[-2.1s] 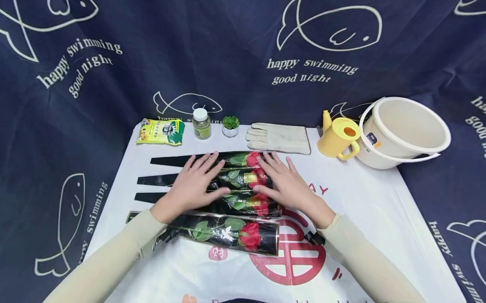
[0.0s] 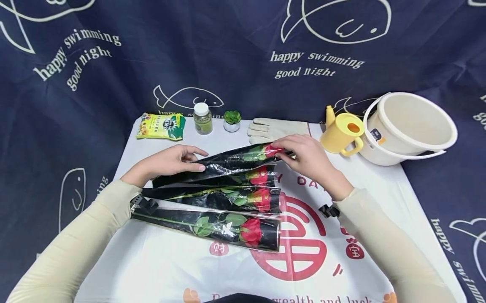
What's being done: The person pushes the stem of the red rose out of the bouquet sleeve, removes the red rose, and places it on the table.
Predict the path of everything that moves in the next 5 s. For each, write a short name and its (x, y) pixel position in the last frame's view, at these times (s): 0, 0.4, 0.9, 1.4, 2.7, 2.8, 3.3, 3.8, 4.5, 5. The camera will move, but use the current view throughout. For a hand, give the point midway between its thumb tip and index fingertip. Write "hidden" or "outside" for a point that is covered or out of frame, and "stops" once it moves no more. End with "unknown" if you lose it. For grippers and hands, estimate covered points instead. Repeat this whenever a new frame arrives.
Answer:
red rose: (252, 157) (255, 158) (255, 145) (270, 152) (280, 145) (284, 144) (280, 143) (270, 143) (276, 140) (278, 142)
black plastic bouquet sleeve: (226, 162) (229, 164) (230, 151) (241, 157) (241, 159) (244, 154) (243, 157) stops
left hand: (210, 161) (213, 168) (213, 158) (223, 160) (227, 162) (223, 161) (234, 160) (227, 165) (238, 161) (239, 162)
right hand: (279, 150) (282, 152) (277, 162) (278, 152) (270, 150) (274, 148) (271, 149) (281, 147) (266, 152) (256, 155)

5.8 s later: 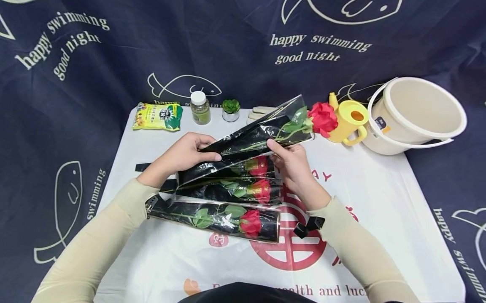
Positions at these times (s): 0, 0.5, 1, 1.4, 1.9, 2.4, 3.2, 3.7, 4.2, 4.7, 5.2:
red rose: (289, 135) (284, 137) (278, 137) (279, 134) (282, 135) (284, 137) (282, 138) (272, 135) (271, 139) (293, 138) (328, 157)
black plastic bouquet sleeve: (239, 147) (239, 150) (235, 149) (232, 150) (230, 150) (226, 151) (226, 149) (220, 145) (218, 148) (215, 148) (206, 139)
left hand: (225, 154) (232, 156) (226, 156) (227, 154) (229, 155) (219, 154) (236, 154) (231, 151) (228, 155) (219, 153) (213, 138)
right hand: (275, 139) (268, 142) (280, 135) (269, 141) (262, 142) (269, 139) (270, 141) (289, 136) (291, 134) (315, 126) (343, 141)

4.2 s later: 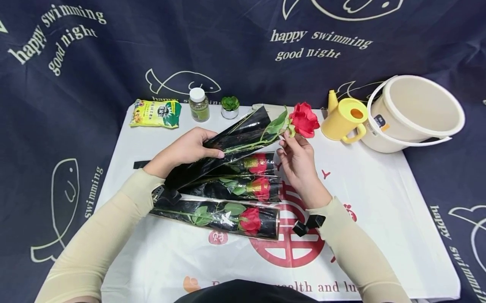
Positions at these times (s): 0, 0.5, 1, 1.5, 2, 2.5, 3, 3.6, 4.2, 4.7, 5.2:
red rose: (273, 136) (296, 135) (331, 154) (351, 172) (360, 176) stops
black plastic bouquet sleeve: (223, 146) (219, 145) (208, 137) (216, 137) (212, 139) (211, 142) (213, 140) (208, 151) stops
red rose: (235, 166) (235, 166) (235, 166) (235, 166) (235, 166) (235, 166) (235, 166) (235, 166) (233, 153) (245, 137) (245, 136)
black plastic bouquet sleeve with gold print: (220, 170) (220, 170) (220, 170) (220, 170) (220, 170) (220, 170) (220, 170) (220, 170) (213, 153) (223, 136) (220, 136)
left hand: (228, 153) (218, 151) (212, 135) (218, 137) (219, 132) (217, 135) (211, 137) (210, 162) (212, 155) (212, 136) (208, 144)
right hand: (292, 132) (316, 124) (344, 138) (354, 161) (364, 163) (368, 167) (376, 154) (258, 156) (252, 152) (264, 135) (266, 135)

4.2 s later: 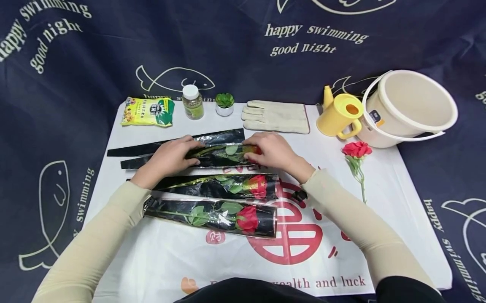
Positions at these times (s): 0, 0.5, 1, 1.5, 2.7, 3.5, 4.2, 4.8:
red rose: (229, 153) (239, 137) (240, 137) (237, 116) (251, 123) (262, 125) (275, 117) (273, 116)
black plastic bouquet sleeve with gold print: (207, 157) (212, 141) (211, 140) (213, 125) (225, 131) (231, 136) (236, 129) (234, 129)
left hand: (207, 154) (206, 135) (202, 143) (200, 129) (213, 132) (223, 130) (215, 135) (218, 141)
right hand: (248, 150) (260, 133) (261, 133) (267, 138) (261, 122) (246, 132) (270, 119) (269, 119)

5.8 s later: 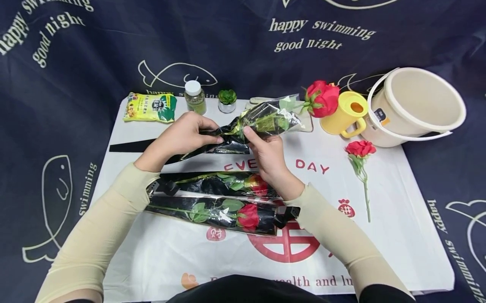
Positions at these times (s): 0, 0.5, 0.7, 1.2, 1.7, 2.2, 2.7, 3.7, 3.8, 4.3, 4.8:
red rose: (279, 115) (289, 114) (290, 114) (283, 115) (277, 117) (279, 118) (284, 117) (279, 120) (273, 119) (261, 117) (259, 123)
black plastic bouquet sleeve with gold print: (235, 130) (239, 128) (239, 128) (237, 131) (233, 132) (234, 131) (231, 134) (228, 132) (225, 133) (215, 132) (214, 135)
left hand: (225, 142) (212, 142) (212, 142) (229, 139) (226, 135) (231, 134) (223, 135) (227, 132) (223, 132) (214, 130) (214, 133)
right hand: (254, 123) (269, 118) (270, 116) (265, 120) (269, 118) (261, 124) (270, 121) (269, 126) (272, 128) (286, 123) (286, 120)

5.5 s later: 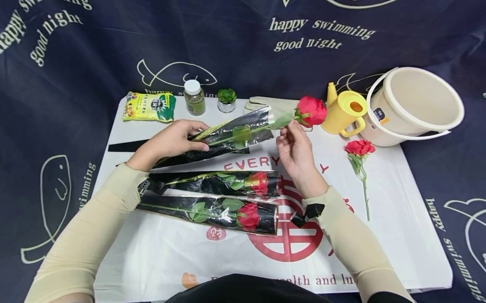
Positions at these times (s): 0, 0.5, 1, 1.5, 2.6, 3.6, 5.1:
red rose: (267, 127) (300, 124) (328, 146) (335, 168) (333, 172) (333, 168) (333, 168)
black plastic bouquet sleeve with gold print: (215, 141) (197, 147) (194, 150) (193, 153) (192, 156) (197, 160) (197, 160)
red rose in black sleeve: (216, 183) (216, 183) (216, 183) (216, 183) (216, 183) (216, 183) (219, 154)
left hand: (215, 142) (201, 146) (197, 151) (201, 152) (203, 149) (216, 182) (213, 156)
right hand: (295, 120) (330, 113) (348, 124) (338, 148) (337, 155) (263, 175) (250, 157)

